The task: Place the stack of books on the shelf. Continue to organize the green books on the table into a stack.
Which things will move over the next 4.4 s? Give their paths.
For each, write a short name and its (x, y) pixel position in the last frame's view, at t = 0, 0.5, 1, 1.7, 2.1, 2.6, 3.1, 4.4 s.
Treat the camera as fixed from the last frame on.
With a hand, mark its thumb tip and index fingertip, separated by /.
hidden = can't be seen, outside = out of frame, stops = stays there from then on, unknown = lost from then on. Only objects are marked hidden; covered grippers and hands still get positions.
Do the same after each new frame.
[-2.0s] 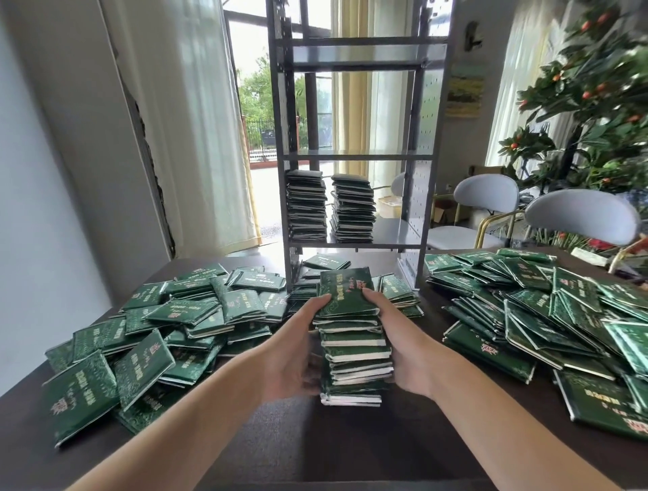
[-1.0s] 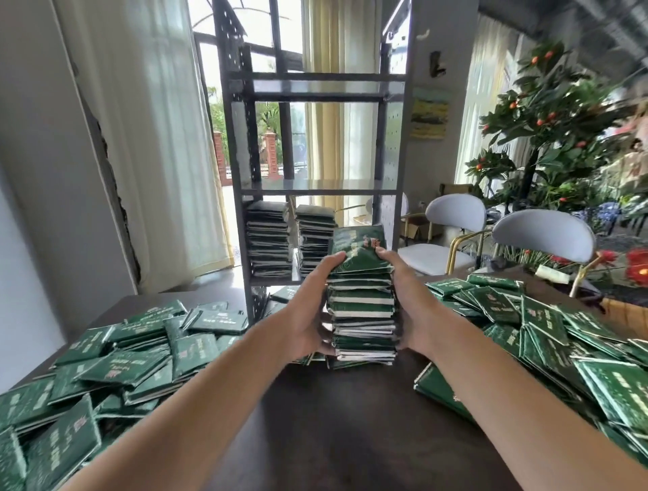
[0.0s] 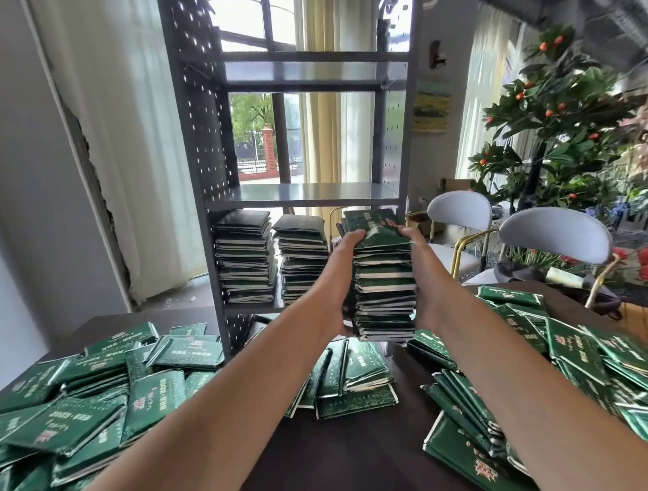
tall stack of green books: (382, 276) (380, 275) (369, 270) (367, 262) (367, 260) (365, 257) (363, 254) (358, 259)
left hand: (371, 239)/(387, 280) (373, 233)/(382, 284) (338, 258)/(353, 272) (362, 287)/(351, 265) (361, 282)/(340, 265) (363, 276)/(349, 269) (369, 290)/(354, 268) (336, 306)/(340, 302)
right hand: (393, 225)/(362, 254) (403, 236)/(369, 280) (397, 249)/(370, 274) (389, 268)/(372, 279) (386, 290)/(388, 291) (391, 302)/(386, 291) (380, 295)/(383, 284) (363, 321)/(357, 320)

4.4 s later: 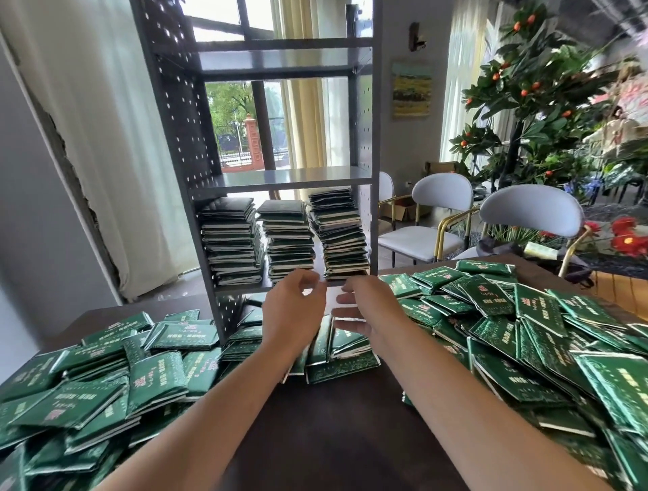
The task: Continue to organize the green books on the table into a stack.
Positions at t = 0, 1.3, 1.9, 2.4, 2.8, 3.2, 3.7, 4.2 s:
green book: hidden (81, 463) (209, 444) (226, 442) (234, 456) (240, 470) (248, 489) (226, 440)
green book: hidden hidden outside outside outside (197, 490) (210, 452) (214, 465)
left hand: (319, 279)/(322, 275) outside/(89, 421) (171, 475)/(206, 428) outside/(118, 460) outside/(181, 421) (192, 479)/(225, 414) (208, 447)/(193, 410) (216, 461)/(213, 423)
right hand: (345, 291)/(339, 291) (164, 460)/(159, 465) (243, 423)/(226, 426) (243, 454)/(255, 402) (256, 435)/(263, 422) (252, 436)/(258, 432) (250, 442)/(256, 401) (247, 459)/(230, 432)

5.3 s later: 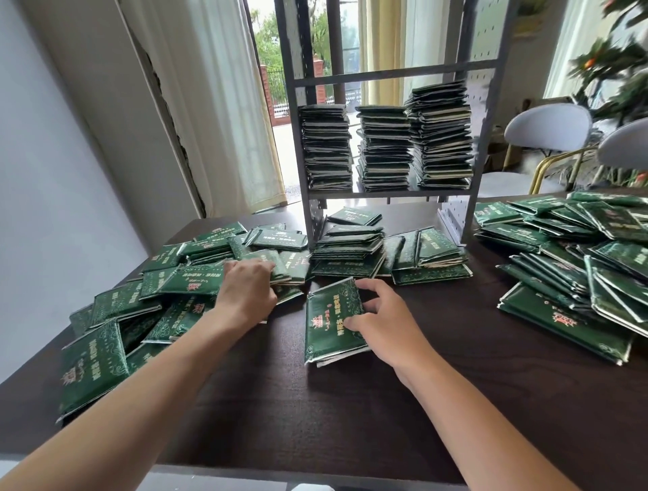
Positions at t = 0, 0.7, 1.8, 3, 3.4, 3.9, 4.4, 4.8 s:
green book: (335, 320) (346, 334) hidden hidden hidden hidden hidden hidden
small bunch of green books: (265, 265) (326, 304) (320, 300) (332, 312) (332, 317) (330, 343) hidden hidden
green book: (192, 279) (192, 279) (192, 279) (204, 275) (230, 283) (312, 311) (317, 327) (317, 327)
left hand: (261, 288)/(271, 273) (305, 336)/(337, 314) (296, 316)/(302, 272) (240, 283)/(228, 256) (242, 295)/(253, 268) (308, 333)/(321, 284) (277, 304)/(274, 283) (267, 313)/(277, 294)
right hand: (346, 319)/(349, 281) (356, 302)/(360, 281) (346, 318)/(337, 266) (337, 320)/(368, 254) (338, 324)/(363, 257) (344, 308)/(356, 266) (344, 308)/(338, 267) (343, 310)/(334, 275)

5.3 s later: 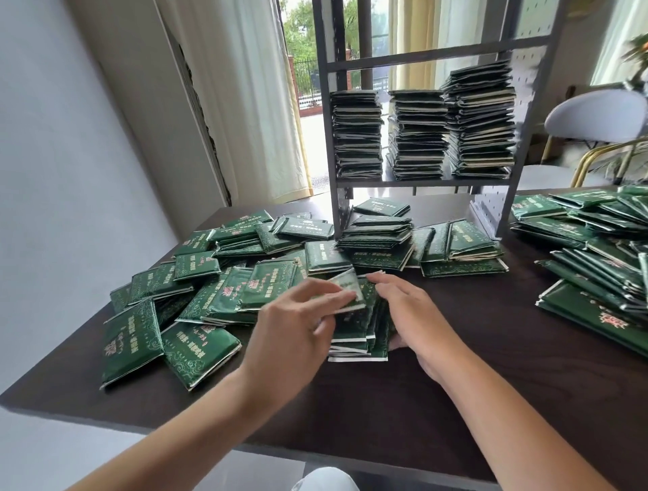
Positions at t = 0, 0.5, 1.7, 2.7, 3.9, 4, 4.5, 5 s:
green book: (339, 294) (353, 306) (346, 309) hidden hidden hidden hidden hidden
green book: (326, 255) (326, 255) (321, 254) (345, 300) (353, 298) (353, 298) hidden hidden
green book: hidden hidden hidden hidden (305, 243) (305, 247) (355, 294) (356, 296)
left hand: (323, 310)/(353, 291) (331, 341)/(355, 311) (314, 268)/(312, 256) (327, 283)/(335, 273) (285, 242)/(296, 234) (286, 239)/(298, 231) (320, 321)/(336, 310) (343, 302)/(336, 262)
right hand: (377, 285)/(357, 277) (372, 294)/(372, 267) (367, 296)/(356, 272) (362, 292)/(373, 271) (371, 288)/(378, 263) (372, 288)/(382, 256) (365, 277)/(380, 261) (368, 283)/(401, 237)

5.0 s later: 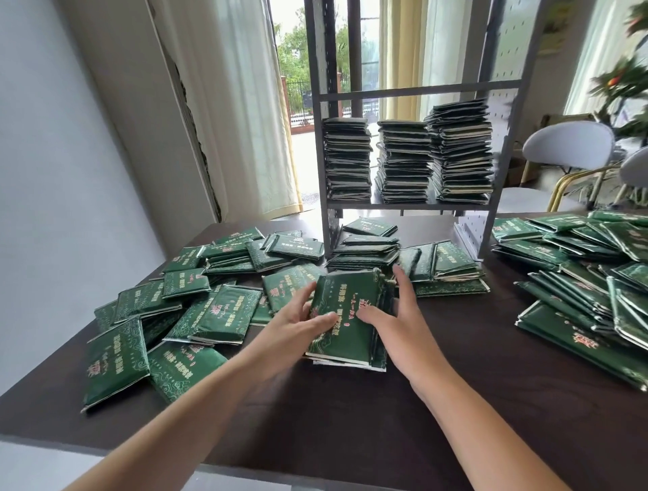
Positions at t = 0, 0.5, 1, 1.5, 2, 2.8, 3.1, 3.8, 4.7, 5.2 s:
green book: (345, 316) (356, 336) (351, 329) (346, 309) (346, 317) (346, 317) (346, 317) hidden hidden hidden
green book: (287, 286) (287, 286) (287, 286) (287, 286) (286, 288) (312, 294) (332, 314) (321, 316) (314, 322) (314, 322)
green book: (228, 312) (228, 312) (228, 312) (228, 312) (228, 312) (228, 312) (228, 312) (228, 312) (228, 307) (262, 322)
left hand: (333, 321)/(326, 282) (346, 352)/(327, 288) (351, 338)/(317, 268) (336, 321)/(318, 269) (310, 292)/(308, 278) (310, 299)/(318, 283) (333, 346)/(342, 318) (330, 326)/(311, 283) (245, 324)/(239, 300) (247, 335)/(255, 297)
right hand: (357, 304)/(388, 259) (368, 345)/(357, 271) (369, 348)/(352, 266) (346, 317)/(376, 252) (348, 316)/(379, 266) (348, 312)/(372, 271) (375, 290)/(374, 276) (341, 311)/(337, 293) (337, 316)/(331, 300) (337, 316)/(332, 298)

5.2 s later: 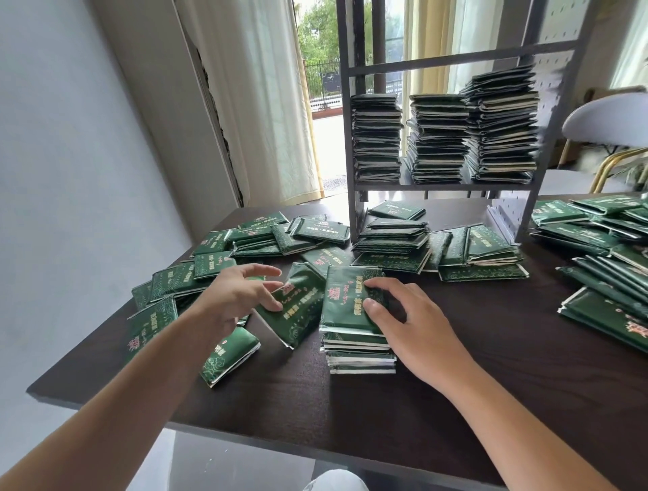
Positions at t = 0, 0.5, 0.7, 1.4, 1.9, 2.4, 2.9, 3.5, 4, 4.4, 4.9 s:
green book: (292, 304) (296, 267) (295, 250) (341, 277) (339, 285) (355, 296) stops
green book: (327, 259) (327, 259) (327, 259) (327, 259) (327, 259) (327, 259) (327, 259) (327, 259) (303, 275) (300, 280) (307, 267)
green book: (305, 274) (305, 274) (305, 274) (305, 274) (305, 274) (305, 274) (305, 274) (300, 287) (279, 308) stops
left hand: (277, 316)/(283, 279) (289, 258)/(290, 229) (286, 236)/(282, 216) (328, 267)/(316, 252) (352, 298)/(340, 262) (358, 309)/(337, 267) (327, 273)/(332, 253) (322, 293)/(329, 287) (315, 283)/(282, 282) (316, 291)/(276, 288) (296, 282)/(281, 238)
right hand: (367, 299)/(362, 281) (369, 298)/(362, 281) (370, 297)/(362, 279) (371, 298)/(364, 279) (377, 289)/(370, 270) (371, 291)/(379, 295) (369, 293)/(378, 287) (371, 294)/(379, 276) stops

